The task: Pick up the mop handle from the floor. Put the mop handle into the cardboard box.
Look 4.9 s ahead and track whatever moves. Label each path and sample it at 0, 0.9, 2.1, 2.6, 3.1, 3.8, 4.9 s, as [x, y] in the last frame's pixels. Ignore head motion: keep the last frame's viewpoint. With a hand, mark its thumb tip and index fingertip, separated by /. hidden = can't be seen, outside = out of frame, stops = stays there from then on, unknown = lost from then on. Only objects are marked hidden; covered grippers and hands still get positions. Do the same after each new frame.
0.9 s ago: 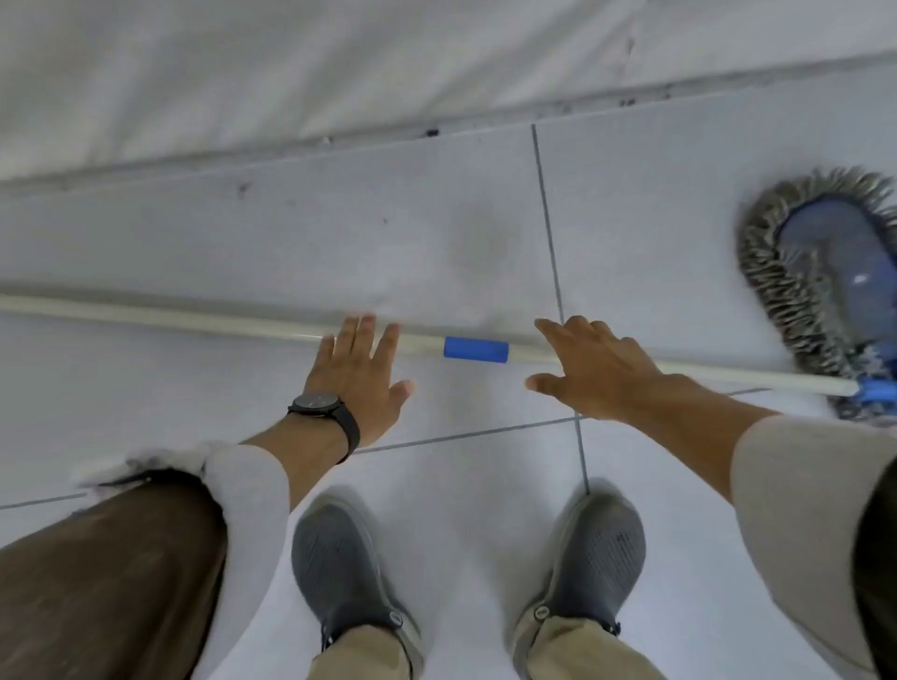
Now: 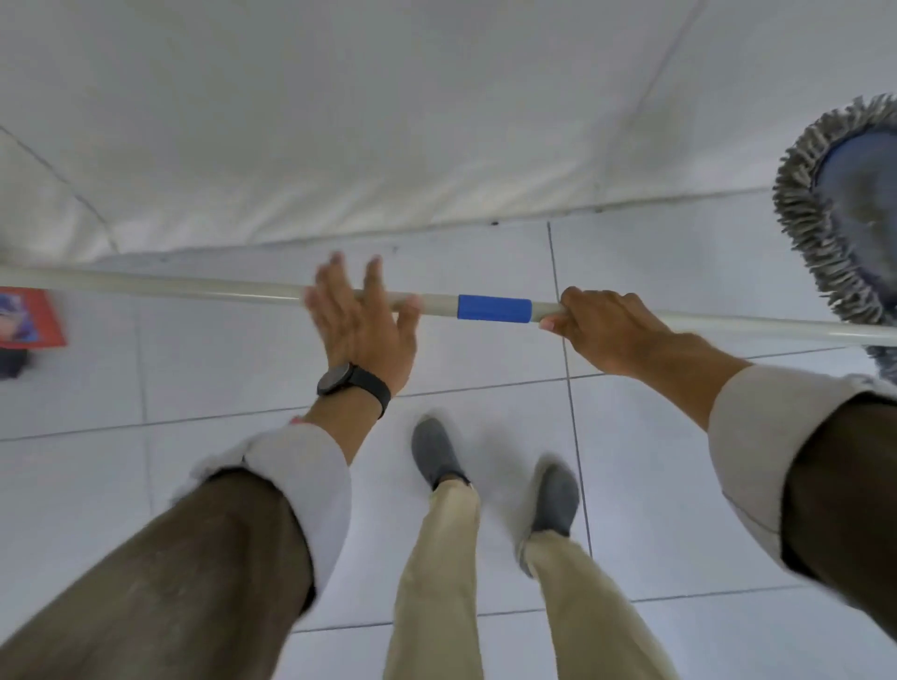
flat mop with white and blue handle: [495, 308] hidden hidden hidden outside outside hidden

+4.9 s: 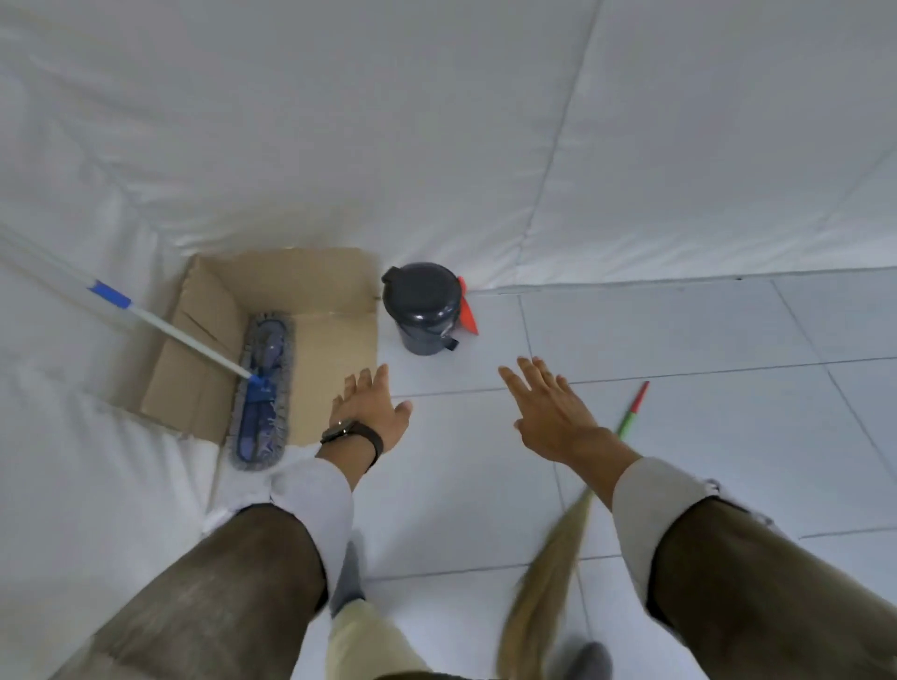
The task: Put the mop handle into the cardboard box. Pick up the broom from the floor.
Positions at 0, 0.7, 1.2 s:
left hand: [406, 402]/[380, 365] [642, 414]/[608, 395] [628, 459]/[604, 452]
right hand: [520, 420]/[508, 364] [723, 382]/[690, 349] [670, 424]/[642, 406]

